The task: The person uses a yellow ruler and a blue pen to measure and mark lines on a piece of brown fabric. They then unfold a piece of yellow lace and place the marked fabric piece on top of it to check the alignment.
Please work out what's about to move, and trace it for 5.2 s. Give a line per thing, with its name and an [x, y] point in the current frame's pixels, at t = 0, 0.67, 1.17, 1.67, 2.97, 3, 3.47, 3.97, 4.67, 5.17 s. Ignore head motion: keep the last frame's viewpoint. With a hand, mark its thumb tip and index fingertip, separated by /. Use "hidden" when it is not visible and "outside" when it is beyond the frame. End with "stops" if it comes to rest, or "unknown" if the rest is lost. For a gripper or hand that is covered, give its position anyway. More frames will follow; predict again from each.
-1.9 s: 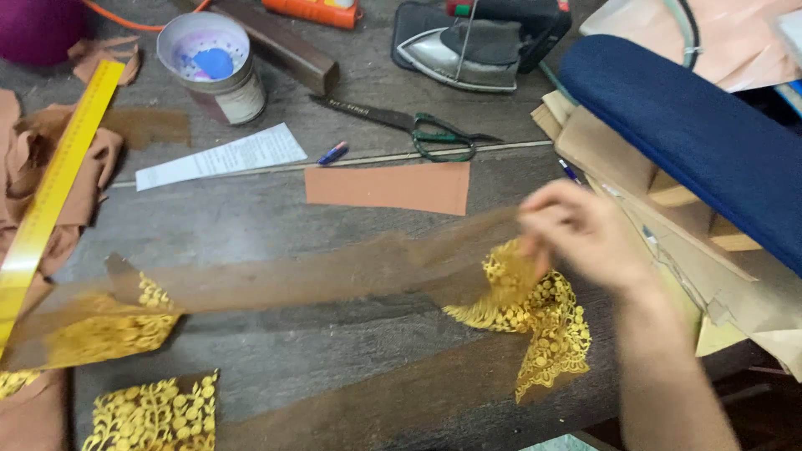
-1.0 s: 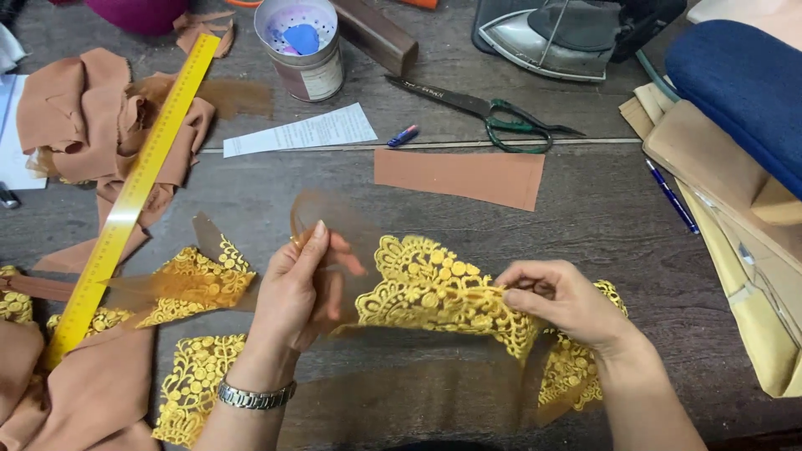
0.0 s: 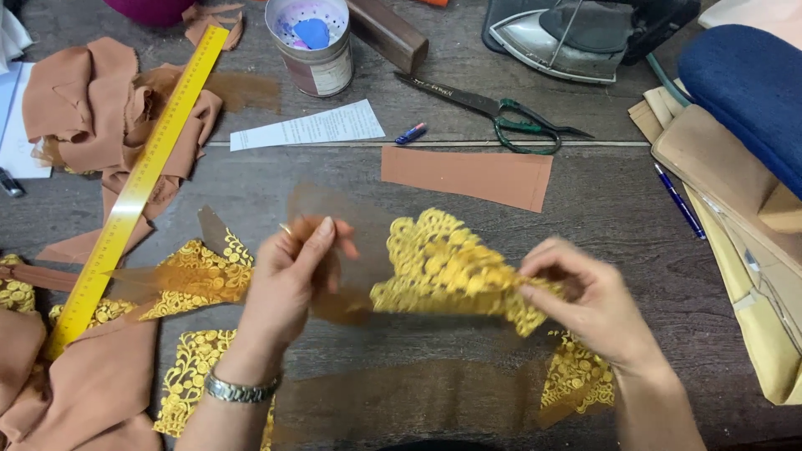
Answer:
yellow lace on brown tulle strip: [395, 278] [374, 295] [373, 295] [396, 303] [386, 264] [385, 264] [402, 264] [424, 297] [426, 277] [426, 306]
yellow lace on brown tulle strip: [395, 398] [395, 398] [395, 398] [395, 398] hidden hidden hidden [155, 160] [170, 162] [170, 162]
left hand: [326, 225]/[344, 232] [334, 317]/[348, 309] [335, 317]/[346, 308] [371, 236]/[381, 226] unknown
right hand: [525, 299]/[520, 285] [492, 345]/[488, 342] [490, 342]/[485, 337] [521, 372]/[513, 357] [525, 300]/[534, 306] [529, 300]/[539, 306] [581, 339]/[577, 327] [640, 376]/[640, 359] [571, 268]/[576, 262] [566, 342]/[563, 338]

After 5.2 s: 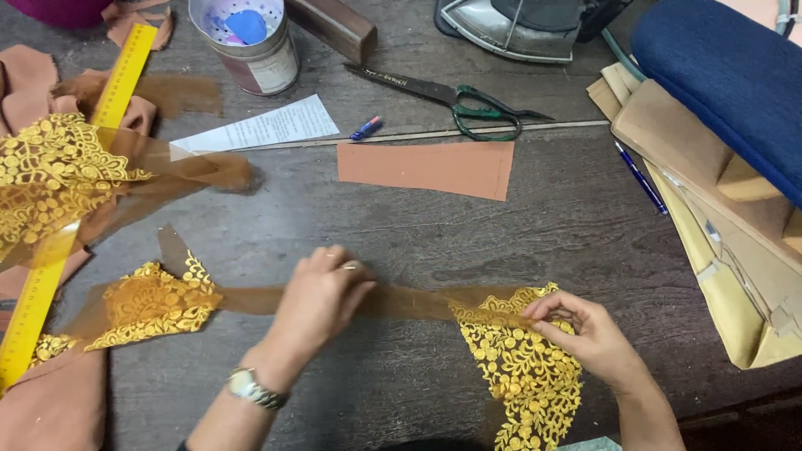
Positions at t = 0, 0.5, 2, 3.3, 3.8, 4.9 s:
yellow lace on brown tulle strip: [395, 302] [416, 302] [379, 298] [392, 284] [389, 281] [445, 314]
left hand: [370, 289]/[365, 280] [398, 307]/[393, 304] [136, 165]/[136, 170] [225, 152]/[213, 112] [321, 202]/[324, 156] [482, 290]/[479, 287]
right hand: [536, 325]/[533, 321] [549, 300]/[545, 292] [530, 309]/[528, 304] [555, 273]/[553, 259] [551, 266]/[556, 255] [549, 268]/[553, 255]

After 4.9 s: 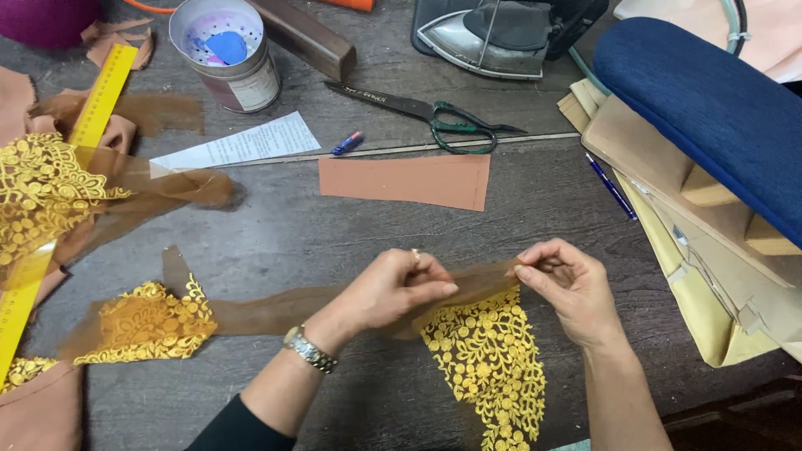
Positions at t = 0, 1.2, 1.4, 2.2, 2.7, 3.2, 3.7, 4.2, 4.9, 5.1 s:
yellow lace on brown tulle strip: [420, 319] [373, 282] [370, 282] [344, 302] [334, 286] [369, 283] [384, 285] [379, 270] [333, 280] [333, 280]
left hand: [453, 295]/[452, 292] [266, 310]/[265, 314] [218, 320]/[219, 322] [171, 321]/[171, 318] [151, 299]/[136, 301] [356, 267]/[346, 252] [379, 262]/[375, 250] [370, 264]/[372, 237] [330, 301]/[291, 257] [324, 304]/[286, 259]
right hand: [519, 272]/[522, 259] [567, 239]/[567, 231] [583, 233]/[583, 227] [521, 242]/[518, 240] [506, 238]/[509, 237] [466, 248]/[459, 234] [438, 267]/[442, 229] [438, 266]/[441, 227] [408, 282]/[402, 242] [408, 281]/[405, 240]

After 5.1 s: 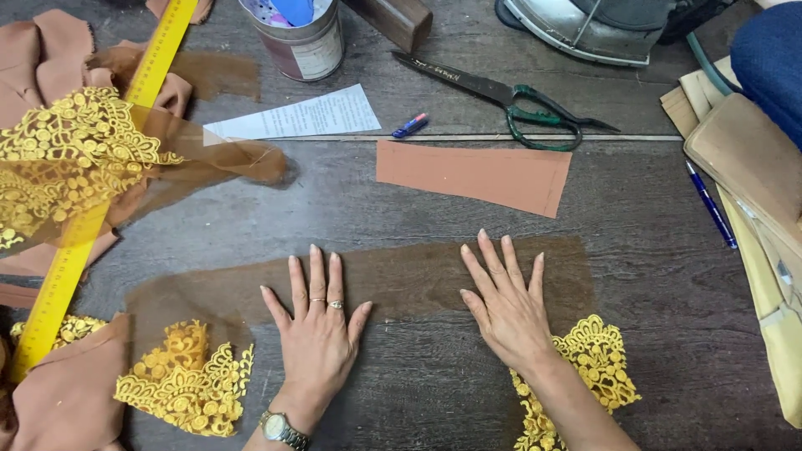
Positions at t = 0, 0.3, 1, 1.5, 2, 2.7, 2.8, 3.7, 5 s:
yellow lace on brown tulle strip: [382, 282] [412, 278] [393, 282] [394, 278] [417, 279] [365, 286] [367, 286] [339, 284] [362, 284]
left hand: [370, 306]/[335, 255] [402, 305]/[387, 254] [544, 293]/[562, 250] [561, 288]/[576, 243] [400, 299]/[398, 248] [277, 301]/[240, 256] [280, 300]/[242, 254] [424, 256]/[419, 259] [283, 303]/[253, 252]
right hand: [463, 293]/[464, 247] [451, 293]/[451, 248] [581, 308]/[598, 266] [560, 317]/[590, 275] [532, 279]/[550, 234] [524, 281]/[543, 235] stops

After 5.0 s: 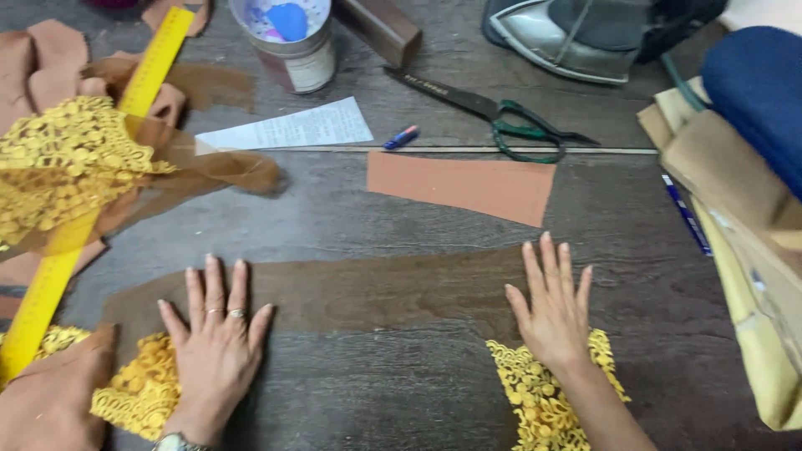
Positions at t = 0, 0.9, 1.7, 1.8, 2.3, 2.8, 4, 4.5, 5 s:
yellow lace on brown tulle strip: [351, 293] [397, 288] [360, 292] [360, 291] [340, 295] [354, 293] [294, 291] [342, 293] [360, 292]
left hand: [271, 312]/[242, 262] [395, 307]/[382, 253] [543, 292]/[567, 258] [543, 289]/[567, 256] [456, 284]/[469, 240] [555, 308]/[578, 270] [398, 303]/[389, 253] [282, 296]/[254, 247] [333, 226]/[322, 211]
right hand: [509, 288]/[528, 243] [541, 283]/[559, 243] [521, 329]/[562, 295] [537, 321]/[573, 287] [590, 309]/[616, 275] [536, 351]/[573, 317] [505, 284]/[522, 239] [505, 283]/[523, 239] [553, 253]/[562, 220]

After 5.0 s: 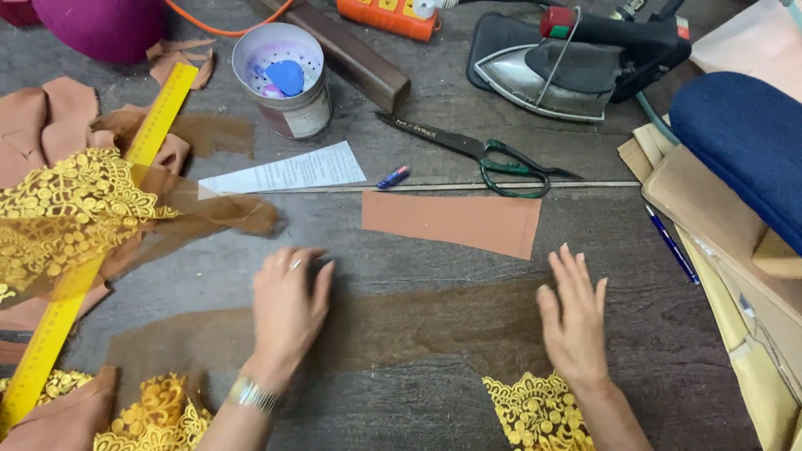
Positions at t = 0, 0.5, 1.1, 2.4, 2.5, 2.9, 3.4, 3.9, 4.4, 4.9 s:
tapered brown fabric piece: [452, 219] [451, 215] [455, 218] [287, 233] stops
tapered brown fabric piece: hidden hidden hidden [448, 218] [448, 218] [448, 218] [456, 217] [482, 222] [492, 293] [475, 332]
left hand: [328, 267]/[318, 253] [373, 219]/[360, 220] [367, 224]/[361, 230] [179, 235]/[166, 230] [224, 237]/[217, 225] [405, 238]/[404, 226] [420, 236]/[413, 231] [460, 232]/[458, 226] [448, 320]/[440, 308] [386, 338]/[379, 347]
right hand: [542, 289]/[549, 256] [503, 237]/[492, 232] [396, 247]/[394, 239] [460, 246]/[462, 232] [447, 250]/[449, 235] [450, 256]/[455, 222] [490, 227]/[485, 221] [490, 245]/[483, 228] [538, 286]/[533, 270] [547, 323]/[545, 307]

